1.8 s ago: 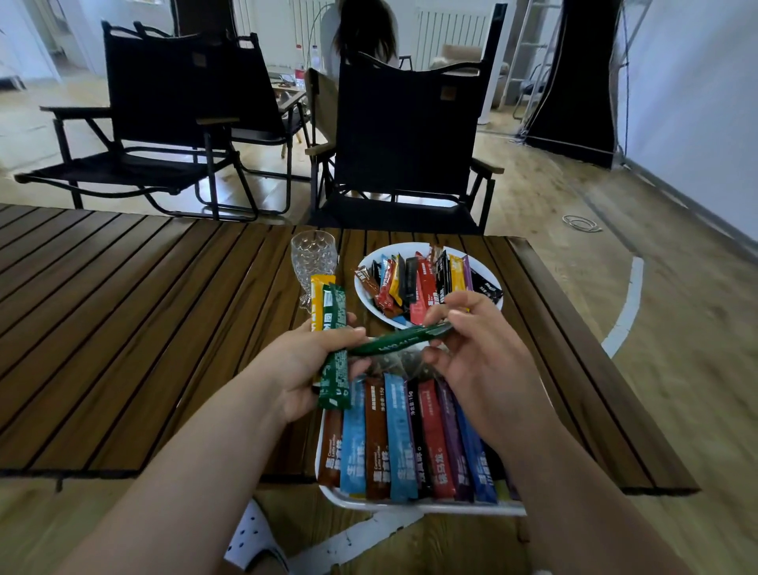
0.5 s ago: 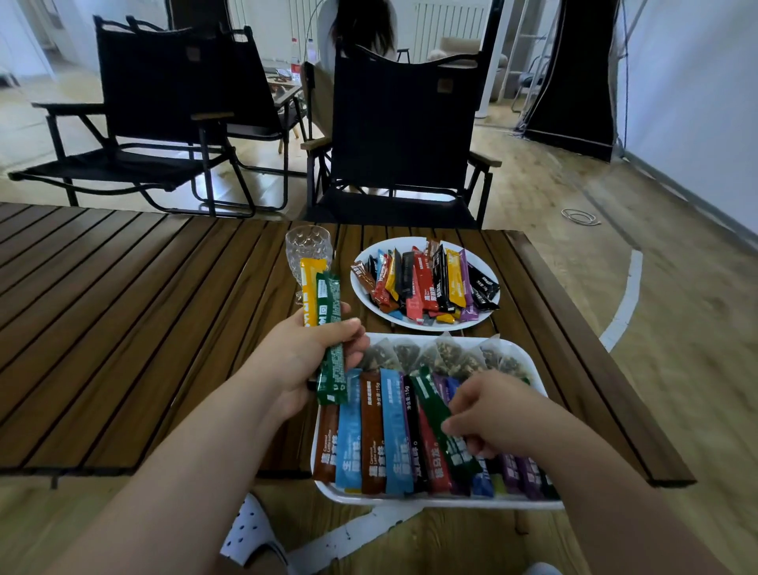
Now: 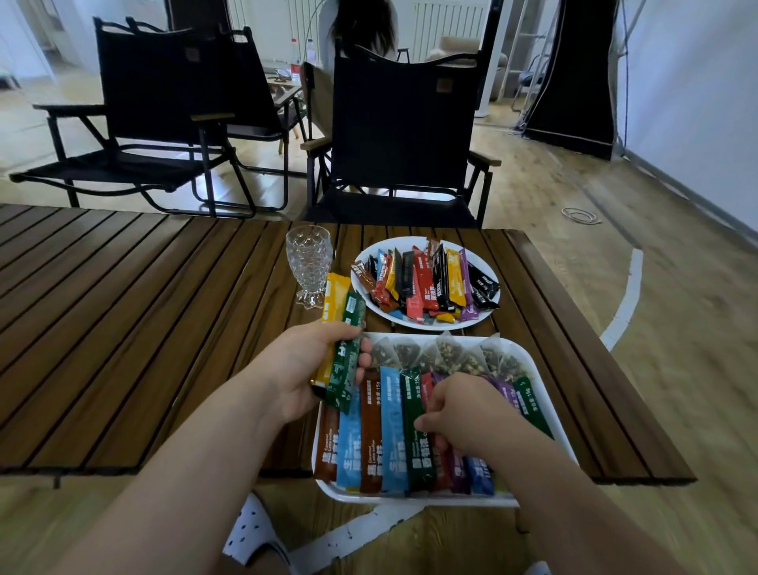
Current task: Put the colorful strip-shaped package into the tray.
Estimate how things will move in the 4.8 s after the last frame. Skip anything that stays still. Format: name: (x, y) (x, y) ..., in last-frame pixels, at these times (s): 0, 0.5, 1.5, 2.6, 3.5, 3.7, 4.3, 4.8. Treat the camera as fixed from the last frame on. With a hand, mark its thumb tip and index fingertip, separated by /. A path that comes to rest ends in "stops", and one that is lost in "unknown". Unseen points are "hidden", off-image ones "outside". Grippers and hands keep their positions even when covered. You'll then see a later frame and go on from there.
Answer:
green stick packet: (347, 350) (377, 380) (395, 374) (439, 428) stops
yellow stick packet: (330, 326) (375, 339) (328, 312) (398, 370) (435, 390) (472, 398) (464, 428) (464, 428)
black stick packet: hidden hidden (341, 297) (383, 359) (357, 345) (356, 348) (395, 371) (422, 366)
left hand: (363, 333)/(375, 335) (406, 376)/(407, 367) (372, 309)/(365, 312) (414, 379)/(419, 367) (403, 342)/(388, 344) (364, 319)/(387, 341) (408, 367)/(401, 358) (394, 356)/(394, 352)
right hand: (415, 416)/(439, 427) (415, 329)/(414, 339) (404, 391)/(403, 387) (433, 338)/(428, 338) (435, 392)/(438, 392) (473, 400)/(482, 403) (445, 328)/(441, 355) (461, 376)/(456, 366)

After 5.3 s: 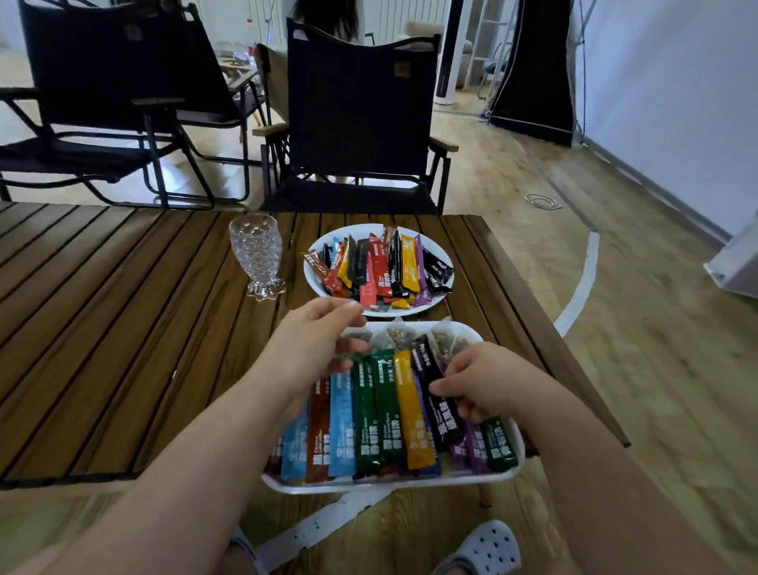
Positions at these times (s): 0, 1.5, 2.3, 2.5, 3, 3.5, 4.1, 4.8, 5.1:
black stick packet: (437, 392) (436, 416) (436, 416) (436, 416) (436, 416) (436, 416) (436, 416) (436, 416) hidden
red stick packet: hidden hidden (428, 275) (432, 300) (461, 279) (439, 298) (461, 316) (456, 408) (439, 410)
green stick packet: hidden hidden (410, 314) (412, 335) (391, 316) (342, 285) (347, 285) (356, 290) (354, 296)
purple stick packet: hidden hidden (378, 321) (378, 348) (358, 336) (318, 303) (324, 307) (334, 305) (329, 315)
yellow stick packet: hidden hidden (347, 322) (347, 345) (331, 335) (289, 311) (295, 310) (307, 314) (298, 324)
left hand: (356, 302)/(364, 309) (395, 268)/(355, 228) (390, 351)/(374, 280) (387, 374)/(378, 301) (364, 359)/(364, 292) (330, 323)/(313, 283) (335, 317)/(316, 279) (347, 320)/(328, 286) (338, 337)/(323, 289)
right hand: (429, 387)/(445, 398) (467, 311)/(467, 317) (424, 272)/(409, 286) (418, 286)/(408, 297) (490, 256)/(461, 255) (432, 330)/(434, 273) (457, 305)/(457, 309) (464, 411)/(470, 403) (440, 418)/(450, 418)

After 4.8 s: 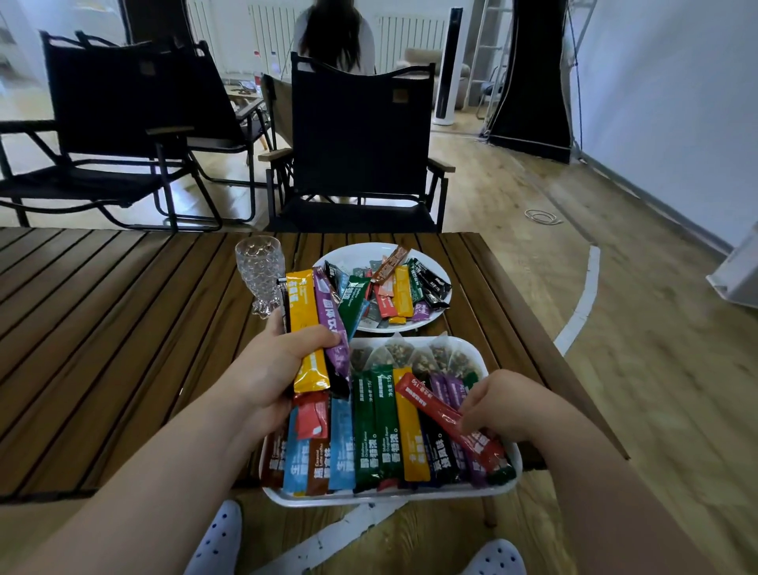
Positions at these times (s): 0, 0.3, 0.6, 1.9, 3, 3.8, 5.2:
red stick packet: (450, 421) (434, 423) stops
green stick packet: (352, 308) (348, 313) (384, 329) (415, 346) (461, 416) (457, 421) (457, 421)
light blue stick packet: hidden hidden hidden (347, 298) (357, 306) (401, 357) (481, 420)
purple stick packet: (332, 322) (326, 332) (350, 359) (323, 327) (327, 329) (362, 376) (331, 350)
yellow stick packet: (306, 331) (297, 341) (322, 358) (294, 329) (299, 332) (332, 368) (302, 351)
left hand: (343, 337)/(325, 305) (334, 352)/(320, 307) (358, 378)/(347, 300) (334, 339)/(323, 299) (342, 347)/(324, 301) (362, 399)/(365, 316) (336, 367)/(334, 321)
right hand: (459, 424)/(466, 416) (436, 431)/(446, 432) (415, 316)/(420, 357) (427, 386)/(401, 367) (462, 418)/(470, 422) (414, 345)/(408, 355) (468, 398)/(482, 397)

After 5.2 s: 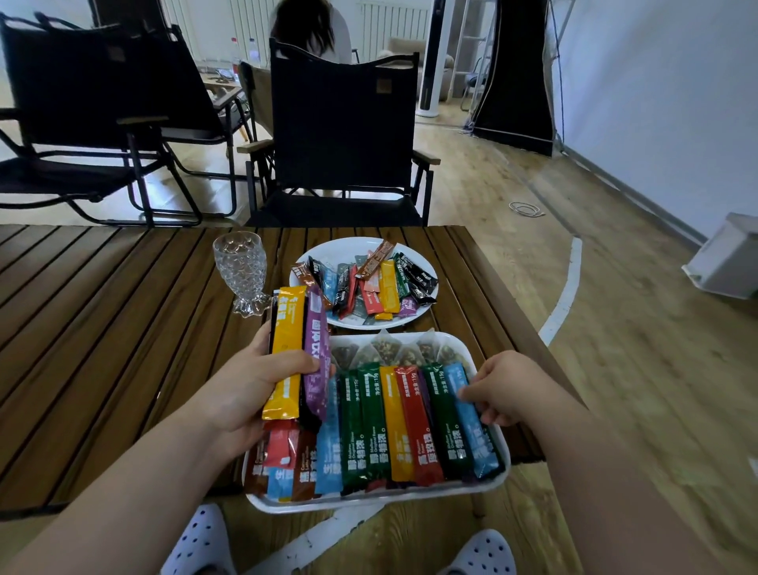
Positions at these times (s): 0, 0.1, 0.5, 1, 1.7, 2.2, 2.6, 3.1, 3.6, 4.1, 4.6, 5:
purple stick packet: (316, 351) (324, 352) (327, 357) (376, 377) (407, 362) (401, 375) (396, 347) (497, 390) (484, 411) (485, 418) (453, 408) (453, 408)
black stick packet: hidden hidden (318, 397) (342, 381) (377, 357) (354, 358) (328, 384) (330, 344) (325, 350) (321, 352) (328, 365) (344, 397)
yellow stick packet: (285, 352) (292, 354) (296, 356) (345, 378) (349, 375) (331, 363) (308, 343) (307, 335) (302, 343) (299, 345) (302, 346) (322, 371)
black stick packet: hidden hidden hidden (336, 338) (335, 339) (319, 323) (292, 314) (289, 306) (283, 314) (281, 317) (288, 316) (317, 335)
left hand: (321, 368)/(319, 320) (332, 373)/(325, 321) (332, 377)/(326, 321) (382, 403)/(363, 318) (391, 396)/(370, 320) (365, 386)/(347, 297) (351, 357)/(332, 299) (343, 351)/(329, 303) (339, 356)/(323, 313) (335, 357)/(320, 314) (337, 368)/(331, 311) (355, 394)/(359, 320)
right hand: (457, 395)/(471, 393) (460, 398)/(472, 398) (466, 404)/(470, 398) (392, 319)/(391, 336) (421, 316)/(416, 328) (426, 371)/(425, 354) (412, 346)/(431, 347) (478, 384)/(483, 386) (474, 387)/(488, 404) (478, 399)/(490, 405) (464, 344)/(469, 359) (373, 326)/(377, 329)

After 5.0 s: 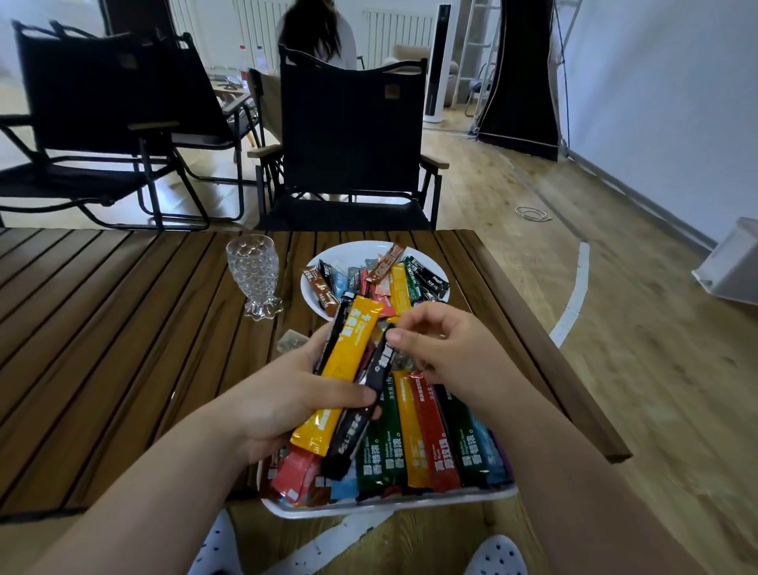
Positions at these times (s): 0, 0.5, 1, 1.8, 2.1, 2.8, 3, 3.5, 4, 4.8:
black stick packet: (362, 401) (334, 373) (274, 436) (226, 471) stops
yellow stick packet: (338, 375) (255, 331) (196, 317) (277, 382) (301, 379) (315, 369) (316, 410) (299, 434) stops
black stick packet: (333, 338) (232, 301) (157, 298) (276, 342) (289, 349) (221, 323) (210, 321) (214, 329) (279, 412) (315, 350)
pink stick packet: hidden (253, 418) (228, 398) (249, 469) (261, 464) (239, 416) (245, 402) (244, 408) (224, 479) (282, 398)
bunch of red and yellow stick packets: hidden (299, 305) (237, 310) (329, 382) (308, 356) (262, 303) (248, 301) (257, 310) (331, 419) (264, 344)
left hand: (372, 398)/(375, 323) (307, 343)/(295, 303) (246, 324)/(227, 293) (320, 420)/(336, 356) (333, 375)/(343, 358) (283, 318)/(279, 319) (269, 310)/(270, 314) (272, 330)/(275, 331) (316, 451)/(348, 401) (294, 325)/(301, 314)
right hand: (389, 329)/(393, 332) (372, 372)/(367, 369) (297, 435)/(301, 431) (334, 318)/(337, 310) (354, 319)/(354, 325) (346, 373)/(340, 367) (334, 426)/(340, 427) (303, 446)/(328, 455) (330, 338)/(331, 351) (368, 371)/(371, 334)

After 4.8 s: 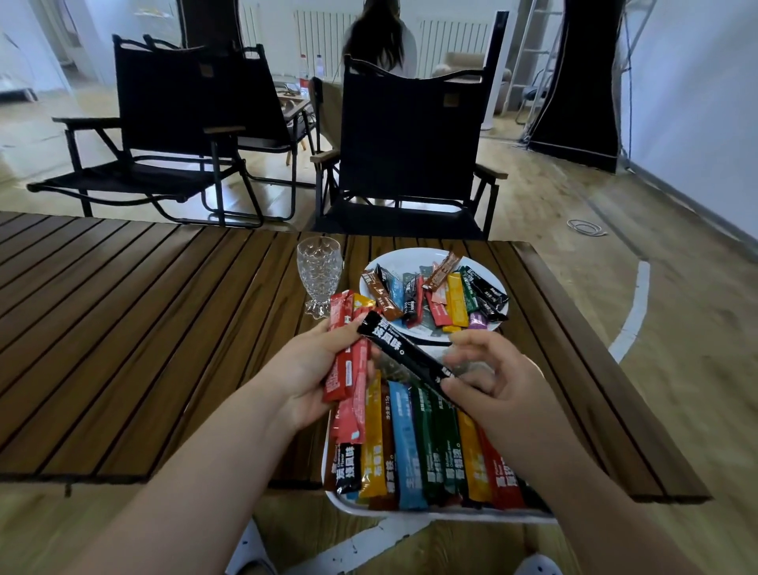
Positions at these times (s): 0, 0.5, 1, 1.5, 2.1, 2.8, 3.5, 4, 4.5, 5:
black stick packet: (410, 356) (410, 394) (438, 340) (400, 446) stops
pink stick packet: (354, 397) (355, 379) (343, 368) (342, 388) (355, 376) (385, 336) (438, 339) (465, 340) (418, 432) (412, 432)
red stick packet: hidden hidden hidden hidden hidden (344, 372) (346, 382) (362, 394) (355, 374) (373, 376)
bunch of red and yellow stick packets: (340, 344) (339, 338) (318, 333) (318, 343) (320, 342) (315, 328) (341, 333) (362, 341) (328, 351) (339, 355)
left hand: (372, 328)/(372, 317) (383, 323)/(373, 307) (365, 319)/(350, 302) (358, 334)/(368, 335) (358, 322)/(371, 329) (357, 315)/(357, 325) (390, 359)/(376, 339) (403, 370)/(395, 352) (368, 350)/(377, 345) (387, 353)/(378, 342)
right hand: (442, 379)/(446, 344) (416, 409)/(410, 403) (494, 324)/(482, 335) (419, 365)/(422, 363) (393, 391)/(405, 408) (446, 348)/(429, 349) (496, 320)/(481, 322) (505, 318)/(487, 319) (425, 383)/(429, 393) (413, 437)/(428, 461)

